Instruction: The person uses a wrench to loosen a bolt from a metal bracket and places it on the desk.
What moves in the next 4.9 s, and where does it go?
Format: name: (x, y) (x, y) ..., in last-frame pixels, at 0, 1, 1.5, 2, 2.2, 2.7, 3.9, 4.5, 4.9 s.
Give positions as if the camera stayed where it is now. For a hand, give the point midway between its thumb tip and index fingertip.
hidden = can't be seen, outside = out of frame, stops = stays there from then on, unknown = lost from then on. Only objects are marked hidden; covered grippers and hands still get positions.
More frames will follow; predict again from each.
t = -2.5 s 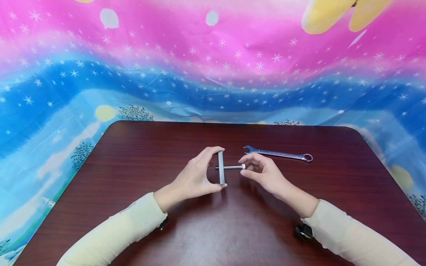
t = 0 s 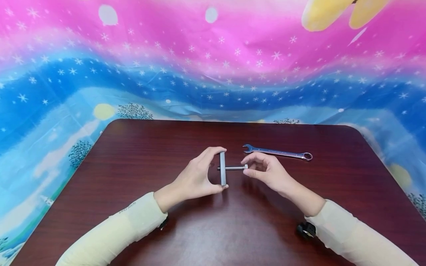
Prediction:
silver hex bolt: (233, 168) (233, 166) (232, 162) (231, 161) (233, 161) (234, 160) (232, 162) stops
right hand: (245, 168) (246, 161) (245, 158) (245, 158) (248, 156) (247, 157) (245, 159) stops

